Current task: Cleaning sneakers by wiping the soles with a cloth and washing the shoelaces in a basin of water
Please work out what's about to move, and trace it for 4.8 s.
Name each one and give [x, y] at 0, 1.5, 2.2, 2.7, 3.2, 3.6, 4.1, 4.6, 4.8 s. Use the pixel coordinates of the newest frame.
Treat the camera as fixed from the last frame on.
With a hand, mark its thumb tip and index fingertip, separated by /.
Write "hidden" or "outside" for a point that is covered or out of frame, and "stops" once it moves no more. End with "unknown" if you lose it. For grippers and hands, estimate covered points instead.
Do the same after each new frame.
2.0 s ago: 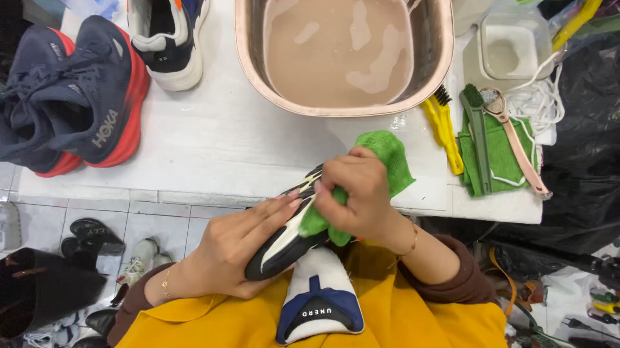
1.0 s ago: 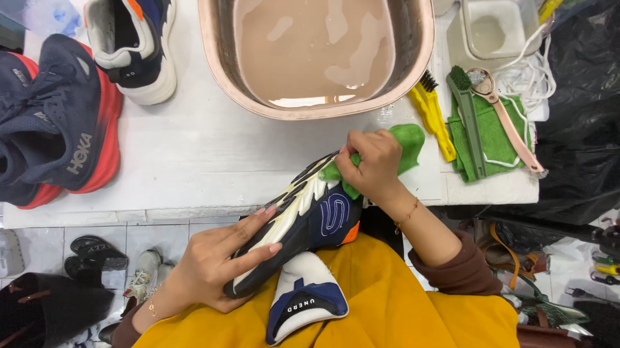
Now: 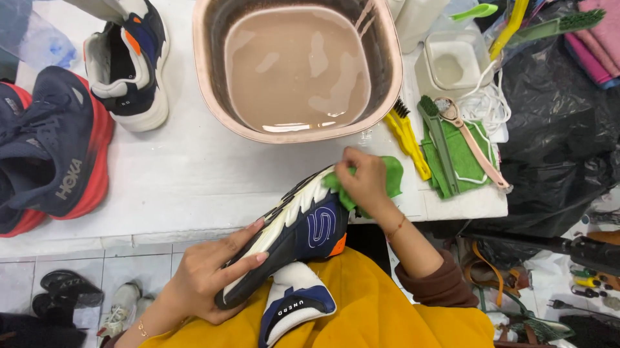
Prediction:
navy, white and orange sneaker: [291, 234] [285, 223] [282, 222] [283, 224] [284, 223] [284, 222] stops
left hand: [253, 290]/[264, 256] [238, 274]/[239, 247] [235, 271]/[234, 244] [237, 274]/[235, 248] [237, 279]/[237, 249] [236, 279]/[236, 250] [232, 280]/[240, 249] [231, 278]/[238, 248] [235, 274]/[237, 245]
right hand: [342, 164]/[349, 176] [340, 161]/[349, 170] [338, 165]/[343, 175] [339, 159]/[345, 167] [354, 156]/[359, 163] [356, 154]/[359, 161] [351, 151]/[358, 160] [355, 153]/[362, 161] [348, 164]/[352, 174]

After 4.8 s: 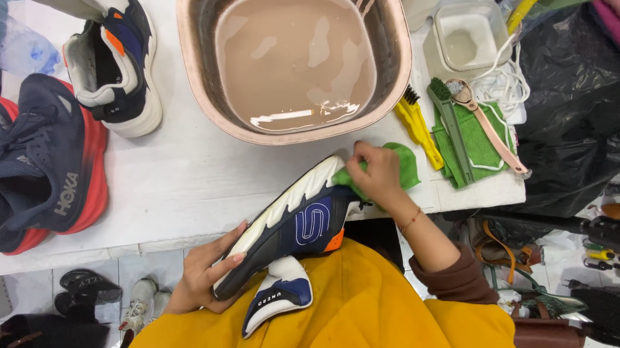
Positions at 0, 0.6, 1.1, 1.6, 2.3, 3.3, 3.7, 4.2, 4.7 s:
navy, white and orange sneaker: [291, 222] [289, 235] [280, 250] [289, 234] [276, 250] [288, 236] [288, 218] [279, 211] [263, 243]
green wiping cloth: [387, 169] [369, 170] [354, 174] [368, 189] [348, 199] [341, 161] [392, 147] [387, 224] [377, 230]
left hand: [243, 284]/[242, 256] [257, 284]/[265, 247] [282, 292]/[276, 235] [282, 290]/[276, 232] [293, 281]/[285, 216] [282, 275]/[264, 218] [253, 275]/[231, 220] [173, 238]/[207, 206] [169, 339]/[145, 347]
right hand: [354, 159]/[358, 168] [326, 177]/[340, 186] [298, 189]/[315, 193] [317, 204]/[338, 211] [268, 249]/[288, 255] [273, 183]/[292, 173] [364, 133]/[371, 144] [374, 225]/[356, 144] [374, 185]/[333, 181]

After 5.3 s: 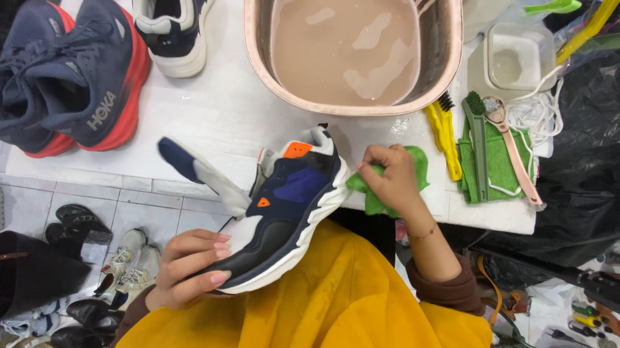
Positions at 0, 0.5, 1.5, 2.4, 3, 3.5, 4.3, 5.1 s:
navy, white and orange sneaker: [283, 215] [284, 204] [281, 202] [282, 195] [274, 191] [279, 195] [269, 196] [277, 195]
green wiping cloth: [392, 180] [388, 174] [375, 184] [391, 175] [386, 172] [381, 181] [356, 195] [351, 195]
left hand: [215, 272]/[218, 271] [262, 275]/[227, 252] [270, 267]/[243, 246] [270, 251]/[245, 232] [261, 244]/[230, 223] [266, 256]/[243, 237] [257, 252]/[232, 230] [263, 251]/[241, 230]
right hand: [361, 165]/[370, 173] [360, 153]/[368, 158] [342, 179]/[351, 186] [353, 167]/[360, 181] [352, 167]/[358, 182] [337, 168]/[348, 174] [323, 179]/[334, 187] [319, 180]/[333, 189]

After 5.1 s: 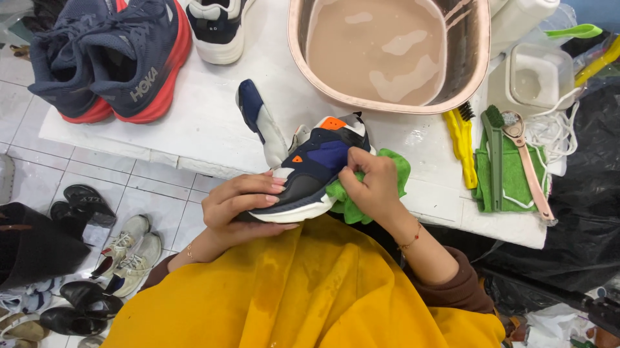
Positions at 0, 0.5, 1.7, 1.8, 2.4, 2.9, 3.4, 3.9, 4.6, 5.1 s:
navy, white and orange sneaker: [310, 172] [312, 171] [319, 161] [318, 160] [323, 163] [338, 131] [318, 137] [328, 148] [309, 173] [374, 157]
green wiping cloth: [373, 187] [376, 183] [370, 186] [377, 184] [409, 201] [397, 251] [351, 206] [355, 211] [404, 234] [468, 226]
left hand: [289, 226]/[273, 200] [292, 224]/[277, 199] [299, 215]/[289, 187] [298, 212]/[287, 182] [300, 220]/[274, 180] [347, 177]/[331, 111] [260, 141]/[296, 113] [281, 180]/[315, 141] [157, 173]/[200, 142] [303, 141]/[291, 107]
right hand: [343, 169]/[356, 179] [344, 167]/[357, 178] [341, 170]/[354, 185] [348, 166]/[361, 178] [419, 161]/[417, 180] [416, 227]/[397, 216] [345, 188]/[330, 162] [346, 195]/[331, 170] [427, 237]/[397, 189] [424, 216]/[492, 164]

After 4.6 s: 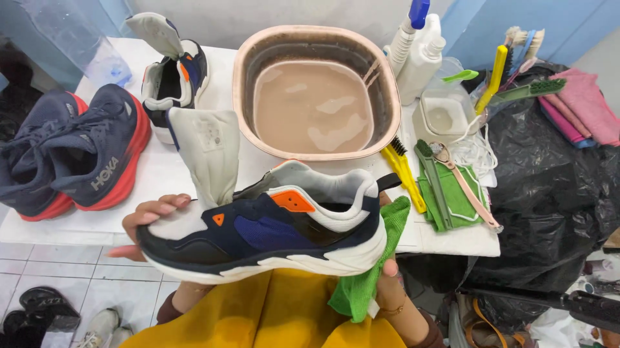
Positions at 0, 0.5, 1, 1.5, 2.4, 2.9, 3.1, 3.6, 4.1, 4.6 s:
navy, white and orange sneaker: [266, 227] [319, 202] [278, 208] [277, 228] [282, 227] [286, 226] [287, 213] [279, 204] [278, 199] [247, 194]
green wiping cloth: [370, 269] [400, 247] [346, 252] [392, 331] [365, 225] [360, 233] [339, 249] [360, 208] [348, 206] [345, 174]
left hand: [114, 255]/[156, 218] [258, 199]/[244, 170] [316, 290]/[287, 202] [300, 291]/[284, 231] [318, 286]/[292, 236] [316, 284]/[291, 235] [322, 271]/[292, 218] [301, 253]/[281, 197] [302, 249]/[277, 191] [270, 242]/[233, 182]
right hand: [389, 267]/[356, 226] [362, 246]/[406, 191] [332, 236]/[341, 207] outside/[359, 336] [339, 211]/[364, 210] [338, 216]/[362, 217] [322, 230]/[348, 237] [341, 188]/[366, 204] [330, 187]/[353, 199] [335, 148]/[352, 161]

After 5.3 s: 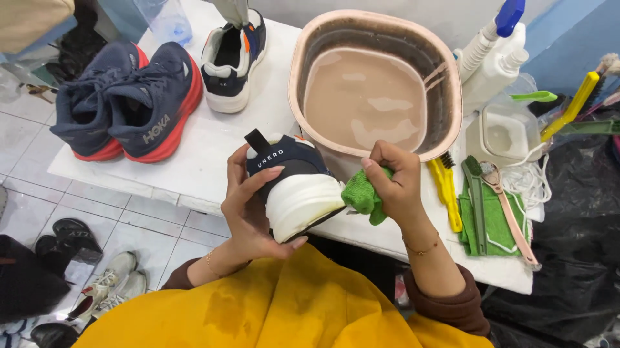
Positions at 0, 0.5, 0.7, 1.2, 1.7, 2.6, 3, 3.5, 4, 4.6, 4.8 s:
navy, white and orange sneaker: [294, 184] [286, 187] [289, 186] [299, 190] [311, 187] [356, 154] [355, 154] [342, 146] [276, 234] [347, 191] [395, 155]
green wiping cloth: [366, 193] [349, 202] [350, 204] [374, 202] [368, 207] [473, 152] [457, 162] [428, 156] [364, 282] [386, 264] [378, 248]
left hand: [303, 235]/[278, 169] [291, 241]/[272, 176] [299, 242]/[282, 180] [306, 247]/[293, 183] [323, 246]/[312, 181] [373, 214]/[377, 141] [371, 211]/[374, 135] [356, 200]/[356, 125] [206, 284]/[210, 224] [262, 287]/[251, 318] [259, 282]/[212, 290]
right hand: [364, 159]/[380, 177] [343, 168]/[361, 185] [346, 174]/[366, 191] [375, 170]/[395, 188] [367, 175]/[388, 194] [378, 150]/[401, 161] [438, 121]/[473, 149] [391, 135]/[409, 153] [343, 250]/[310, 243] [368, 242]/[359, 215] [373, 239]/[379, 207]

